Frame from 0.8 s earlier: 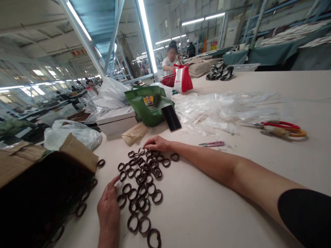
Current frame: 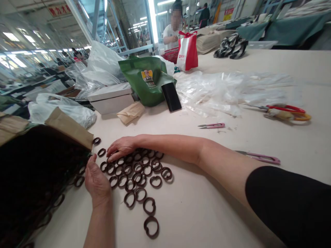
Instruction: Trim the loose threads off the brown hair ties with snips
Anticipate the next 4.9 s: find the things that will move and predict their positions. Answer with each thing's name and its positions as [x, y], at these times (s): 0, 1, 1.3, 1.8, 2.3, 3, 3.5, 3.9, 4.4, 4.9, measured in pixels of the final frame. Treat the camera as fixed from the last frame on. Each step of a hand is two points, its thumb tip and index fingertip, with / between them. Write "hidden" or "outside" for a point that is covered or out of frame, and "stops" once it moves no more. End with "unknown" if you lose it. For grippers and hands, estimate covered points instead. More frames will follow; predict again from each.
pink thread snips: [260, 158] [260, 158] [260, 158] [260, 158] [260, 158] [260, 158] [260, 158] [254, 158] [256, 169] outside
pile of brown hair ties: [137, 174] [143, 173] [145, 174] stops
brown hair tie: hidden hidden [177, 157] [223, 246] outside outside outside outside outside outside
left hand: [90, 164]/[95, 155] [104, 158]/[115, 155] [105, 158]/[118, 155] [155, 247]/[139, 216] outside outside outside outside outside outside
right hand: [109, 163]/[108, 160] [163, 164]/[161, 166] [174, 155]/[171, 157] [220, 244]/[215, 240] outside outside outside [251, 163]/[248, 162] [260, 166]/[249, 173] outside

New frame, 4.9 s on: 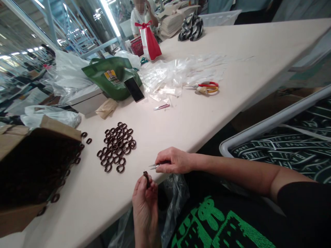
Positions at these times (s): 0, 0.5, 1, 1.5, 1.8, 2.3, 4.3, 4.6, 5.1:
pink thread snips: [159, 165] [157, 167] [158, 165] [157, 169] [158, 168] [159, 167] [144, 141] stops
right hand: [156, 172]/[158, 171] [155, 173]/[159, 172] [155, 170]/[160, 168] [156, 173]/[161, 170] [155, 173]/[161, 170] [156, 173]/[161, 169] [139, 143]/[139, 145] [142, 143]/[140, 145] [143, 144]/[140, 146]

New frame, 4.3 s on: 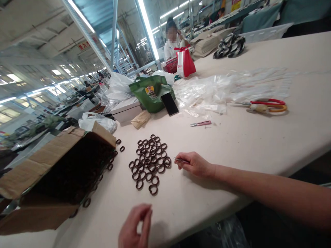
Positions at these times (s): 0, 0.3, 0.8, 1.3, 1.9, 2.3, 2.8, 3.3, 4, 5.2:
pink thread snips: [182, 161] [181, 161] [180, 161] [182, 163] [194, 199] [200, 212] [204, 199] [203, 210] [202, 205] [207, 202]
brown hair tie: hidden hidden [141, 161] [150, 173] [181, 215] [185, 211] [191, 205] [196, 212] [194, 218] [198, 214]
right hand: [177, 163]/[177, 165] [180, 164]/[177, 166] [180, 166]/[177, 166] [177, 169]/[172, 167] [190, 221]/[186, 213] [200, 214]/[198, 213] [196, 207]/[196, 208] [201, 222]/[203, 227] [205, 213]/[209, 218] [202, 225]/[201, 209]

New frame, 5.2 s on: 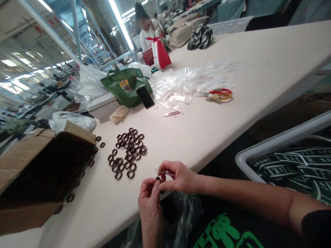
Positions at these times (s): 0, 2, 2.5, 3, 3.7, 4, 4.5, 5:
pink thread snips: [165, 173] [163, 212] [160, 214] [144, 139] [137, 126] [134, 130] [136, 123] [133, 137]
pile of brown hair ties: [127, 152] [127, 152] [127, 152] [127, 151] [132, 160] [133, 160] [131, 158] [131, 155]
right hand: [159, 188]/[161, 178] [169, 217]/[170, 212] [161, 217]/[158, 216] [141, 140]/[139, 141] [131, 126]/[131, 128] [130, 133]/[129, 134] [131, 123]/[131, 127] [130, 138]/[129, 141]

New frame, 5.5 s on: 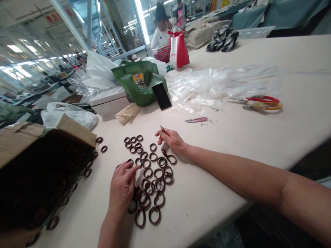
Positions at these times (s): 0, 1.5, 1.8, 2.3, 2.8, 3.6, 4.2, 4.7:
pink thread snips: [164, 131] [155, 120] [154, 133] [181, 191] [207, 209] [208, 225] [213, 239] [216, 243]
brown hair tie: hidden [134, 138] [131, 143] [159, 205] [193, 233] [204, 245] outside outside
left hand: [134, 172]/[139, 168] [136, 138]/[136, 137] [132, 141]/[130, 144] [157, 206]/[150, 199] [192, 241]/[181, 226] outside/[198, 247] outside/[197, 245] outside/[206, 247]
right hand: [158, 132]/[156, 136] [150, 119]/[147, 124] [145, 137]/[145, 137] [164, 221]/[168, 205] [199, 235]/[196, 226] [200, 237]/[212, 244] outside outside

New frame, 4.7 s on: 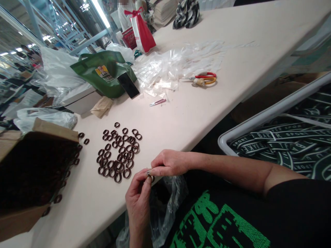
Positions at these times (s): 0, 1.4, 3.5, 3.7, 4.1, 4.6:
pink thread snips: [151, 171] [152, 166] hidden [153, 145] [146, 159] [158, 154]
brown hair tie: hidden hidden [94, 154] [103, 165] [139, 174] [148, 167]
left hand: [149, 177]/[150, 177] [145, 181]/[146, 182] [93, 155]/[95, 155] [102, 162]/[109, 163] [137, 177]/[142, 176] [149, 169]/[145, 168]
right hand: [150, 175]/[161, 176] [146, 177]/[149, 176] unknown

